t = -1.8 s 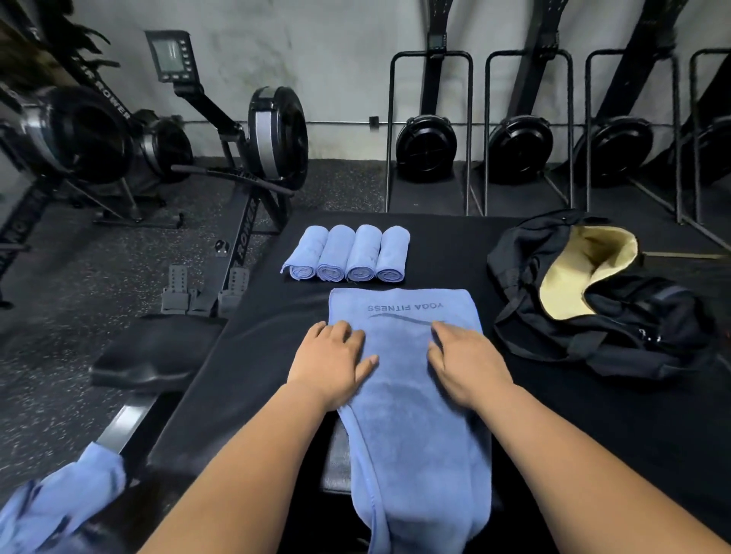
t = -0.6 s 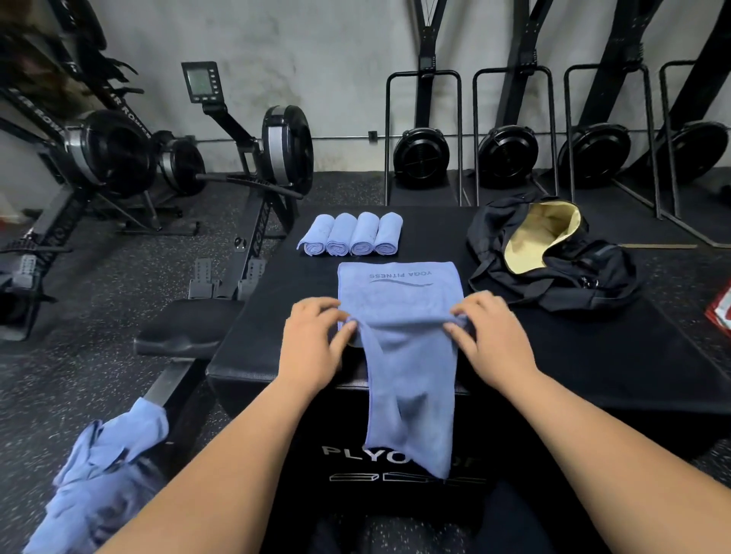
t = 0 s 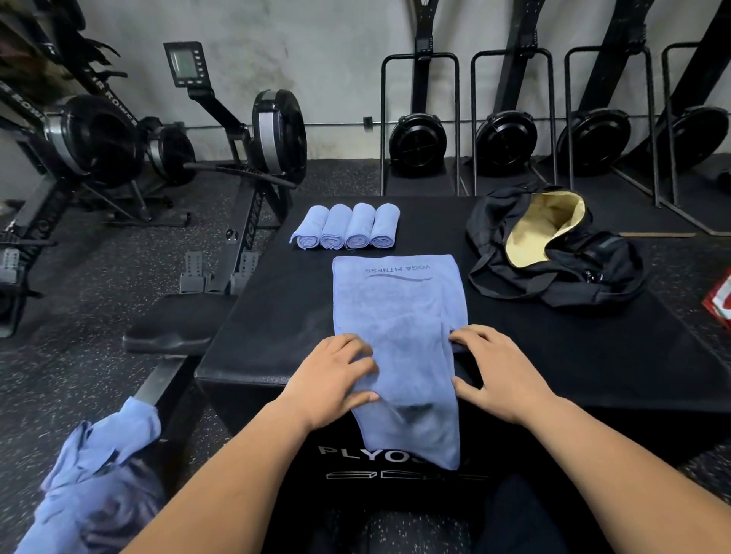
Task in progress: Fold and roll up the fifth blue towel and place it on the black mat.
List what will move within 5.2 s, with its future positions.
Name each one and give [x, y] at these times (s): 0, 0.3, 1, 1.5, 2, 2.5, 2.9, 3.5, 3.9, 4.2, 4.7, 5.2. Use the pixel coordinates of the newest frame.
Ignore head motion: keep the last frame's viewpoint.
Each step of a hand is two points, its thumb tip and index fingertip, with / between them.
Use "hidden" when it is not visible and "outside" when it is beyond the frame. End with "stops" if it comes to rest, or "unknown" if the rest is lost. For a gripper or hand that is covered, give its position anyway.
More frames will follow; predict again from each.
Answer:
blue towel: [402, 348] [399, 352] [396, 344] [400, 339] [400, 315] [399, 308] [400, 303] [400, 302] [399, 302] [401, 304] [397, 305] [396, 336]
left hand: [381, 394]/[369, 372] [366, 362]/[352, 362] [342, 328]/[338, 329] [359, 376]/[361, 360] [345, 323]/[335, 324] [351, 365]/[346, 345] [339, 325]/[336, 332] [341, 350]/[345, 332] [334, 331]/[334, 335] [325, 324]/[328, 325] [342, 314]/[343, 303] [328, 345]/[333, 331]
right hand: [451, 380]/[451, 341] [446, 368]/[458, 361] [457, 328]/[467, 329] [448, 384]/[447, 362] [465, 323]/[477, 324] [454, 344]/[460, 335] [470, 322]/[473, 328] [481, 320]/[475, 323] [487, 308]/[482, 321] [493, 313]/[490, 316] [455, 301]/[461, 303] [466, 342]/[472, 343]

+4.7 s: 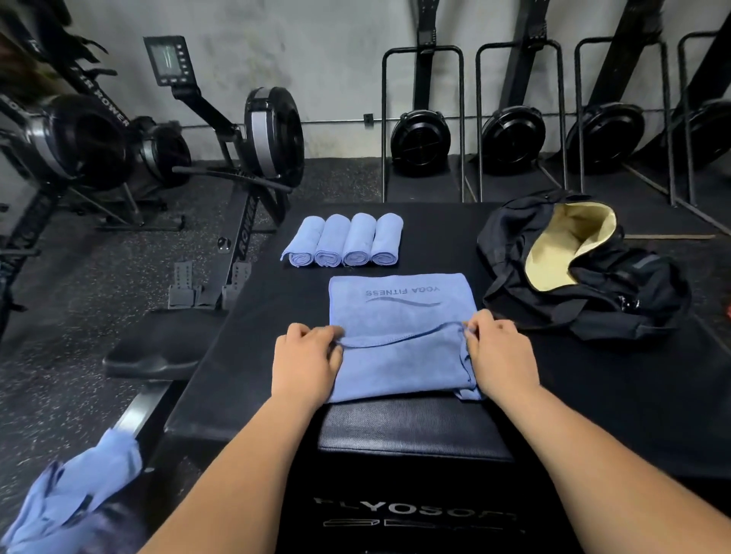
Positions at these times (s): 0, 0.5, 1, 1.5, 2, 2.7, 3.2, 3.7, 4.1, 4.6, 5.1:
blue towel: [401, 338] [401, 378] [405, 380] [400, 377] [401, 383] [403, 377] [400, 343] [413, 245] [411, 309] [408, 263] [415, 405]
left hand: [337, 349]/[339, 335] [321, 390]/[327, 373] [322, 334]/[322, 336] [325, 309]/[327, 312] [330, 310]/[329, 313] [328, 323]/[329, 316] [303, 270]/[294, 272] [249, 169]/[241, 174] [243, 171]/[239, 176] [226, 153]/[231, 161] [271, 244]/[270, 248]
right hand: [469, 333]/[476, 336] [483, 386]/[491, 388] [498, 327]/[502, 332] [474, 307]/[475, 310] [470, 313]/[470, 313] [474, 311]/[471, 302] [504, 243]/[503, 241] [584, 127]/[567, 132] [586, 150]/[574, 154] [605, 153]/[603, 166] [551, 231]/[546, 242]

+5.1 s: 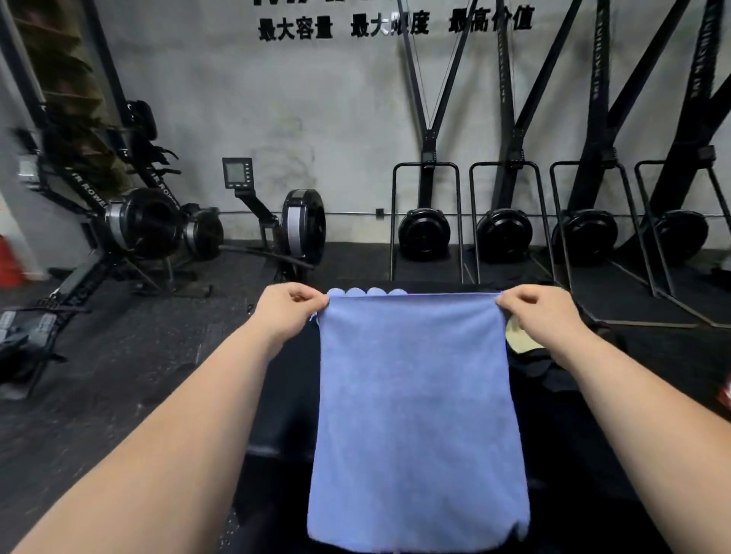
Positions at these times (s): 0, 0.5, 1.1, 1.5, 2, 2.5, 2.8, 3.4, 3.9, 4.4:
blue towel: [416, 417] [408, 421] [400, 409] [397, 406] [399, 405] [400, 406] [398, 407] [396, 410] [394, 406] [398, 401]
left hand: [325, 302]/[324, 304] [337, 342]/[339, 341] [380, 393]/[369, 375] [396, 422]/[387, 392] [397, 420]/[388, 392] [401, 427]/[390, 393] [403, 436]/[395, 397] [363, 495]/[363, 423] [347, 473]/[355, 438] [341, 450]/[335, 445]
right hand: [502, 301]/[499, 308] [476, 344]/[472, 347] [447, 398]/[445, 385] [473, 443]/[481, 445] [481, 451]/[488, 455] [478, 447]/[470, 428] [483, 459]/[459, 431] [456, 486]/[448, 437] [472, 454]/[470, 448] [484, 431]/[485, 428]

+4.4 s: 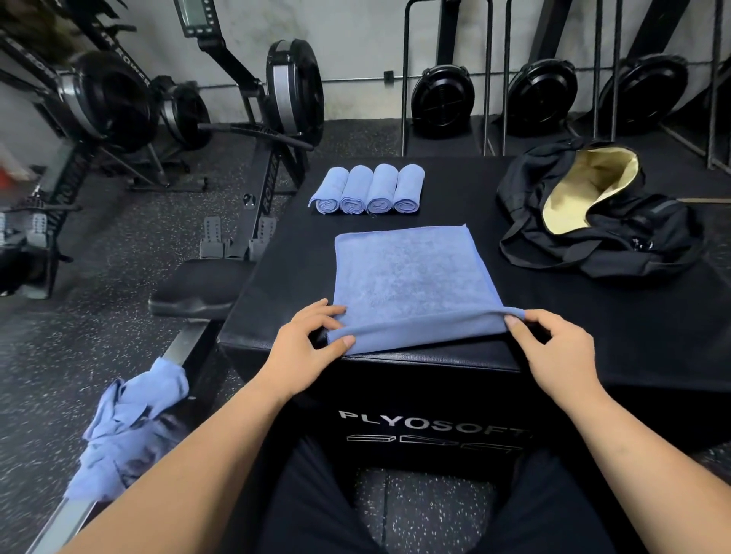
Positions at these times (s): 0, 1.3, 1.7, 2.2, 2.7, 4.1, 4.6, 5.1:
blue towel: [413, 290] [422, 295] [423, 320] [423, 301] [421, 303] [425, 306] [445, 283] [448, 290]
left hand: [349, 342]/[342, 337] [348, 307]/[349, 281] [344, 331]/[345, 305] [353, 290]/[344, 260] [353, 297]/[347, 260] [389, 296]/[378, 286] [391, 294]/[386, 283] [391, 295]/[385, 275]
right hand: [513, 319]/[513, 316] [500, 306]/[494, 283] [510, 342]/[497, 334] [501, 275]/[490, 265] [505, 291]/[496, 270] [450, 300]/[459, 272] [433, 290]/[442, 269] [428, 289]/[431, 267]

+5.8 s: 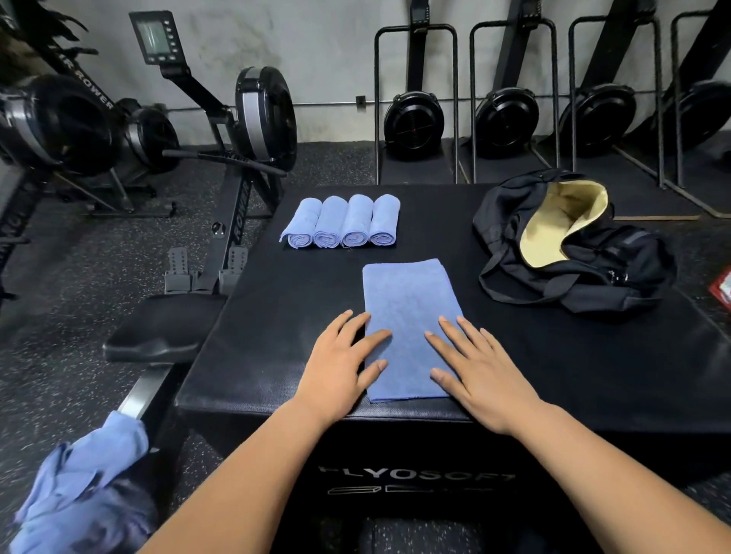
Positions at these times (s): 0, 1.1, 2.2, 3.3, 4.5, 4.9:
left hand: [384, 360]/[384, 334] [386, 385]/[382, 372] [373, 356]/[374, 355] [369, 352]/[361, 361] [365, 347]/[361, 361] [365, 347]/[365, 340]
right hand: [435, 369]/[429, 330] [444, 371]/[452, 367] [463, 359]/[465, 354] [458, 353]/[471, 363] [461, 354]/[469, 359] [463, 349]/[468, 338]

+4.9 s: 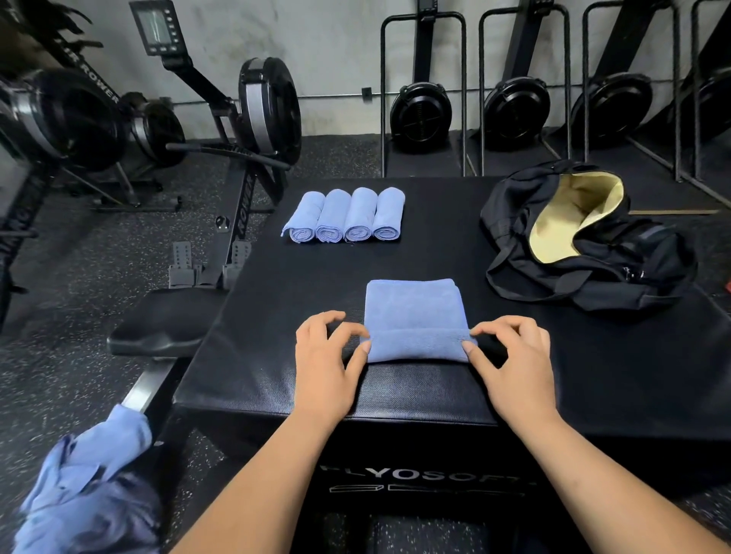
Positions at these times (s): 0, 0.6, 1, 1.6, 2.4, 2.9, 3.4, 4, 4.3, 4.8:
blue towel: [417, 324] [416, 318] [421, 338] [420, 329] [421, 347] [417, 358] [414, 362] [430, 303] [427, 299] [426, 251]
left hand: [366, 345]/[366, 337] [367, 343]/[363, 332] [369, 343]/[360, 340] [371, 345]/[366, 324] [365, 353]/[368, 336] [386, 348]/[375, 309] [397, 357]/[371, 302] [406, 334]/[407, 295] [411, 337]/[417, 302] [410, 285]/[400, 257]
right hand: [468, 348]/[473, 336] [465, 348]/[469, 331] [468, 348]/[476, 348] [460, 357]/[468, 327] [467, 345]/[462, 333] [447, 368]/[460, 381] [423, 405]/[423, 349] [416, 346]/[440, 299] [437, 340]/[439, 303] [423, 282]/[436, 256]

